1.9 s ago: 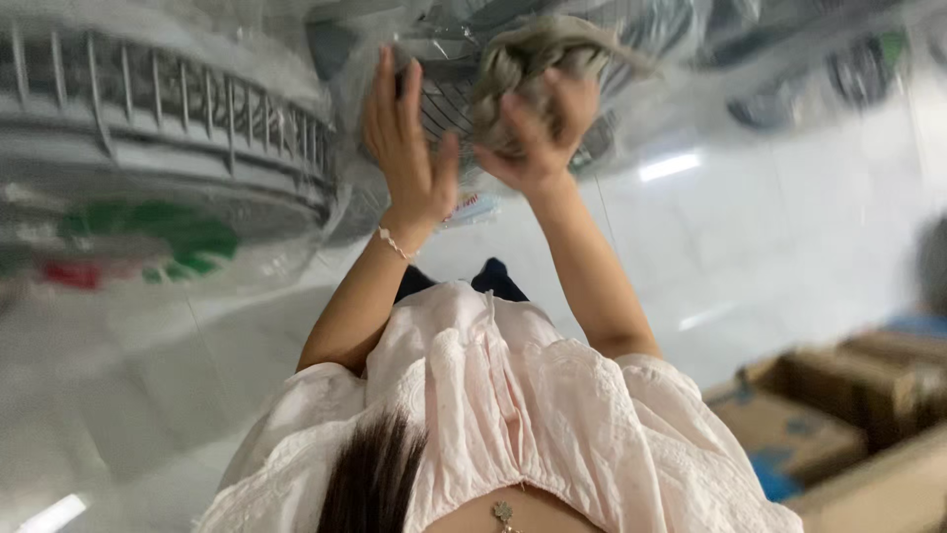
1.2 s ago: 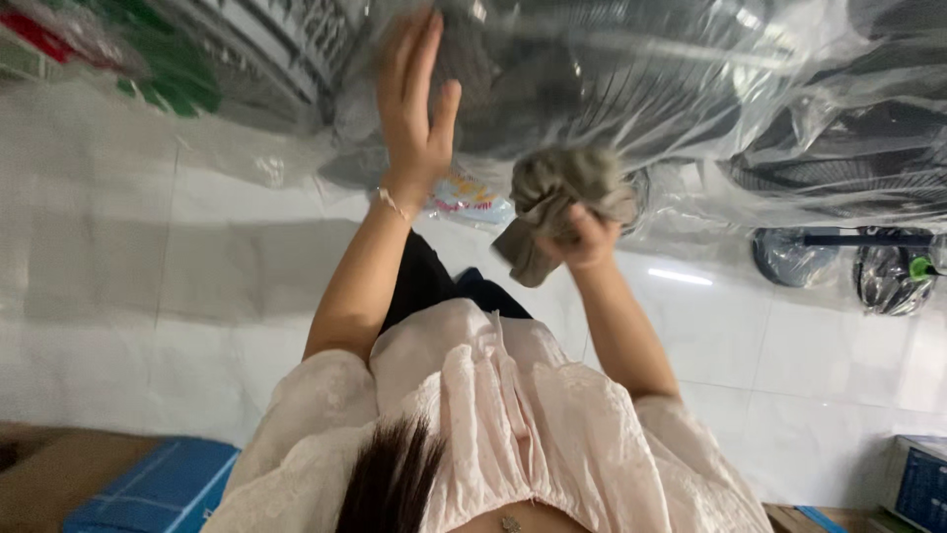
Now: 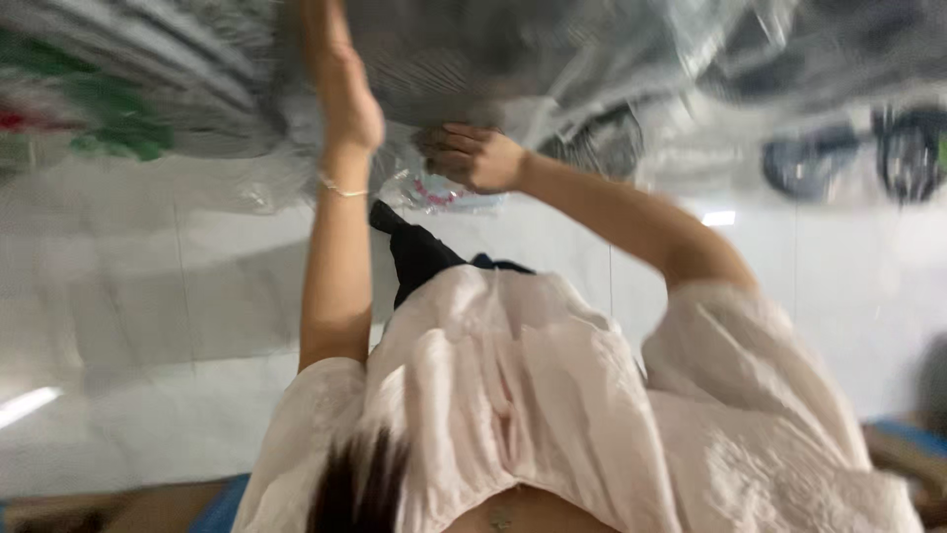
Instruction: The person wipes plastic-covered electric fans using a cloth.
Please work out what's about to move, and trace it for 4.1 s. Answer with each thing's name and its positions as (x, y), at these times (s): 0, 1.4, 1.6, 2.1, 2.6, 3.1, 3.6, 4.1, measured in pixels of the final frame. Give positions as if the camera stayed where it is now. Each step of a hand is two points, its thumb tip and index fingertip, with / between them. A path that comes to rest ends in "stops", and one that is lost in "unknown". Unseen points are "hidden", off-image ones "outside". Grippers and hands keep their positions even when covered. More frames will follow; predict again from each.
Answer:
gray-olive cloth: (432, 144) (432, 49) (502, 118) (567, 38) (573, 138) (510, 123) (441, 77) (498, 146)
left hand: (338, 54)/outside (387, 105)/outside (454, 40)/outside (514, 99)/(513, 22) (482, 110)/(488, 26) (426, 86)/(404, 11) (356, 140)/(353, 57) (334, 143)/(355, 64)
right hand: (452, 173)/(438, 168) (485, 132)/(471, 111) (518, 148)/(517, 142) (538, 76)/(581, 54) (563, 164)/(567, 151) (510, 146)/(500, 144) (465, 125)/(446, 118) (509, 180)/(493, 172)

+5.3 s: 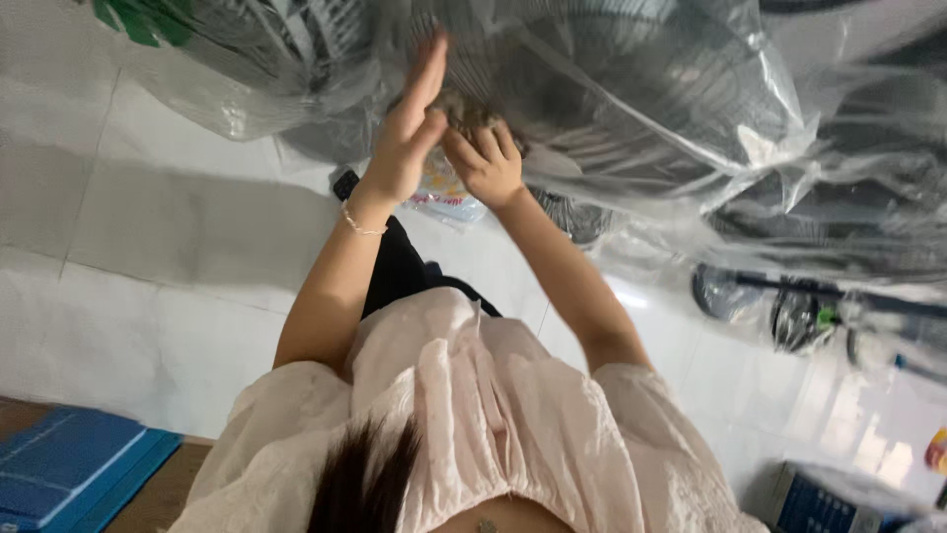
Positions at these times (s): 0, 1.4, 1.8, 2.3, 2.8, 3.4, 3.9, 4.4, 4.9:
gray-olive cloth: (471, 121) (668, 231) (653, 137) (606, 239) (666, 176) (719, 190) (583, 188) (583, 234) (506, 155)
left hand: (436, 117)/(437, 42) (565, 165)/(584, 121) (556, 170)/(574, 94) (622, 171)/(643, 123) (701, 162)/(755, 132) (674, 158)/(730, 139) (667, 151)/(726, 133) (493, 176)/(511, 135) (457, 113)/(458, 47)
right hand: (448, 143)/(446, 127) (642, 254)/(677, 228) (589, 150)/(626, 141) (611, 246)/(642, 225) (625, 176)/(666, 175) (664, 206)/(722, 205) (586, 190)/(598, 185) (564, 229)/(586, 225) (495, 182)/(491, 173)

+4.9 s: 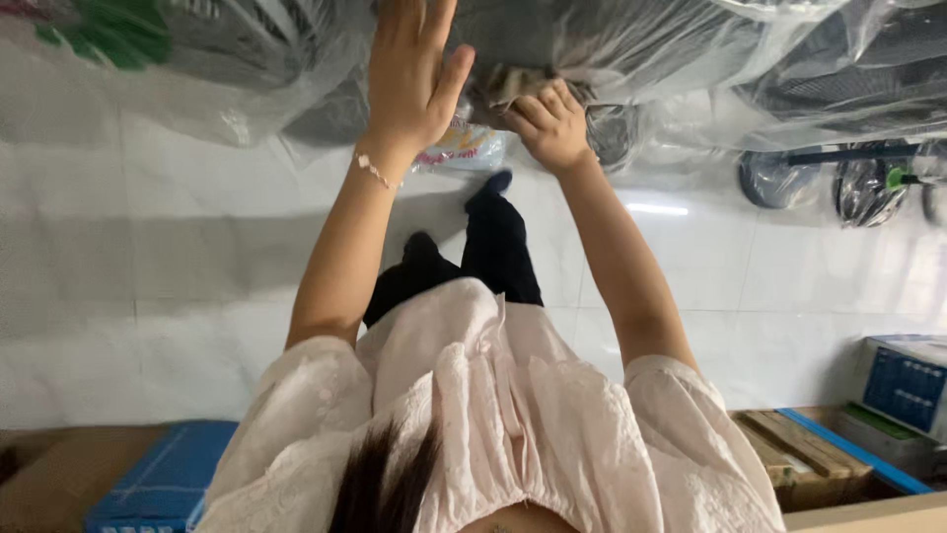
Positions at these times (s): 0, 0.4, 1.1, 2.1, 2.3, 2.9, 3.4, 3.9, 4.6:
gray-olive cloth: (521, 90) (561, 135) (548, 123) (610, 171) (700, 134) (582, 161) (714, 75) (606, 153) (568, 96)
left hand: (467, 55)/outside (416, 90)/(426, 4) (437, 59)/outside (540, 130)/(559, 85) (638, 161)/(686, 102) (703, 95)/(748, 62) (702, 108)/(726, 5) (591, 145)/(616, 53) (510, 41)/outside
right hand: (515, 122)/(509, 114) (556, 144)/(552, 141) (532, 149)/(507, 137) (626, 178)/(625, 151) (701, 171)/(751, 148) (596, 157)/(618, 131) (662, 89)/(719, 64) (598, 174)/(636, 147) (556, 116)/(570, 92)

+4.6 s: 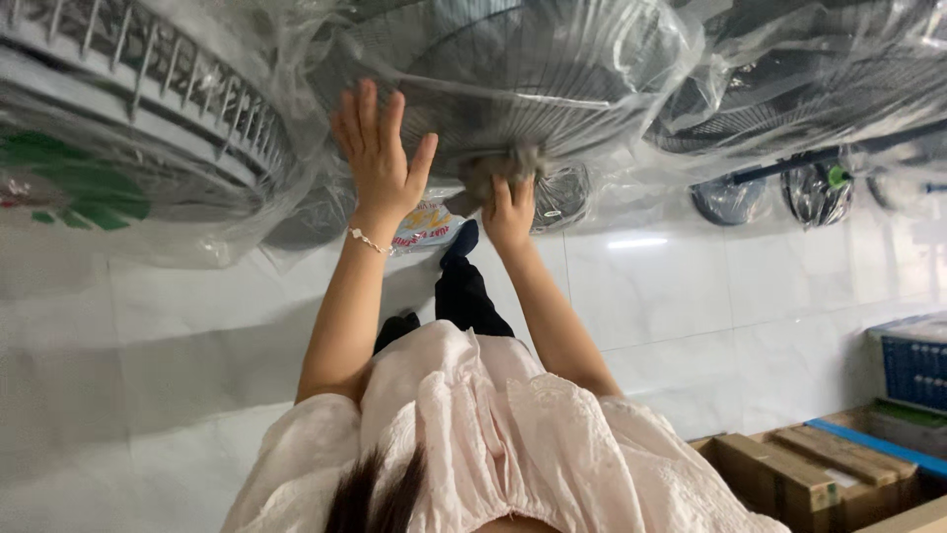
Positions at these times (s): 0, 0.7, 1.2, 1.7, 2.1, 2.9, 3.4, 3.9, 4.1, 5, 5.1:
gray-olive cloth: (497, 170) (403, 134) (475, 192) (438, 187) (570, 259) (768, 311) (817, 219) (895, 87) (798, 139) (771, 158) (784, 175)
left hand: (432, 140)/(394, 93) (334, 184)/(312, 96) (360, 184)/(339, 105) (385, 158)/(352, 92) (450, 189)/(394, 145) (770, 256)/(765, 216) (801, 187)/(806, 139) (800, 120)/(795, 68) (791, 113)/(787, 66) (800, 96)/(795, 44) (799, 98)/(794, 44)
right hand: (492, 187)/(497, 167) (402, 170)/(382, 151) (488, 212)/(481, 200) (447, 200)/(423, 188) (584, 257)/(582, 229) (774, 327)/(778, 305) (857, 240)/(829, 211) (840, 109)/(914, 95) (774, 161)/(785, 150) (761, 177)/(757, 165) (783, 187)/(784, 172)

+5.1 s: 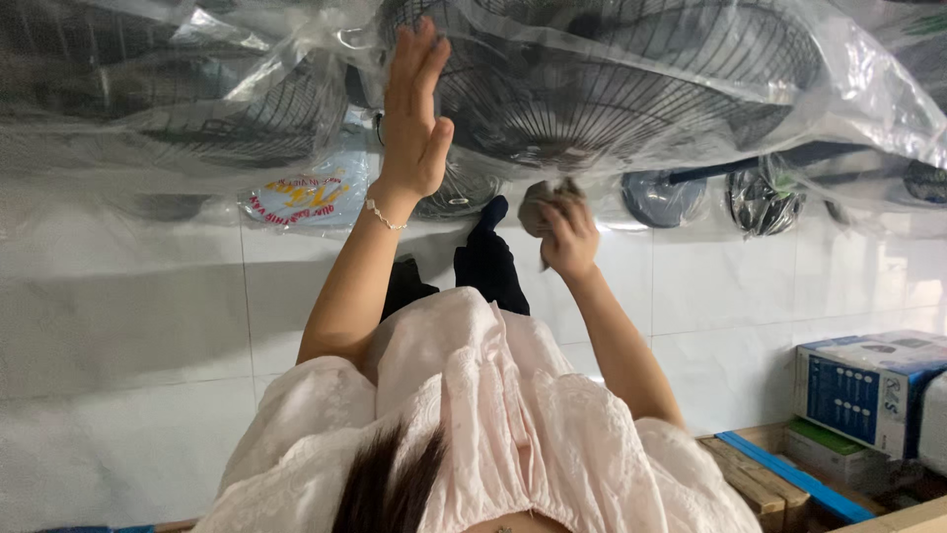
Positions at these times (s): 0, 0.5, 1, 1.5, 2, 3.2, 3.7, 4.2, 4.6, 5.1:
gray-olive cloth: (547, 207) (494, 118) (567, 135) (510, 176) (458, 93) (535, 187) (645, 133) (585, 202) (695, 139) (668, 185)
left hand: (449, 121)/(442, 42) (413, 128)/(401, 34) (400, 132)/(411, 42) (394, 132)/(412, 45) (391, 126)/(403, 49) (497, 128)/(492, 89) (610, 158)/(629, 100) (647, 133)/(653, 76) (717, 168)/(734, 110) (693, 131)/(732, 103)
right hand: (549, 222)/(543, 204) (469, 141)/(441, 121) (535, 150)/(531, 155) (502, 202)/(481, 189) (431, 130)/(419, 114) (527, 211)/(516, 199) (618, 139)/(671, 124) (568, 228)/(574, 209) (650, 154)/(674, 128) (654, 212)/(676, 191)

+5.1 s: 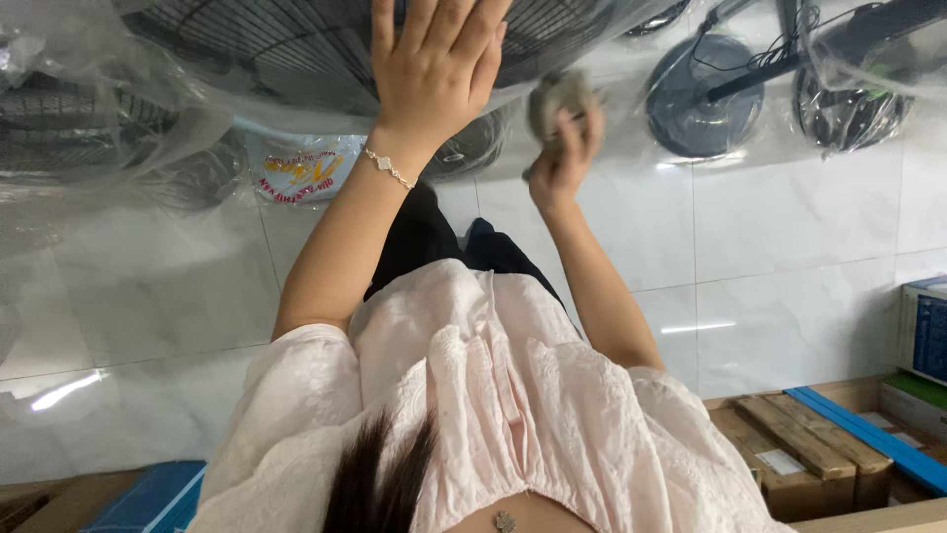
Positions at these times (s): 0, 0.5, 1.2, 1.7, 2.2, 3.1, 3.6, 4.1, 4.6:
gray-olive cloth: (559, 107) (529, 63) (580, 27) (575, 86) (558, 81) outside (514, 103) (318, 105) (284, 66)
left hand: (486, 33)/outside (491, 18)/outside (510, 25)/outside (549, 38)/outside (569, 45)/outside (378, 55)/(323, 4) (187, 75)/(98, 29) (92, 72)/outside (64, 48)/outside
right hand: (557, 143)/(561, 113) (500, 93)/(521, 91) (529, 47)/(574, 52) (548, 116)/(589, 96) (494, 77)/(554, 59) (446, 33)/(467, 22) (499, 115)/(539, 95) (303, 126)/(285, 116) (268, 96)/(256, 72)

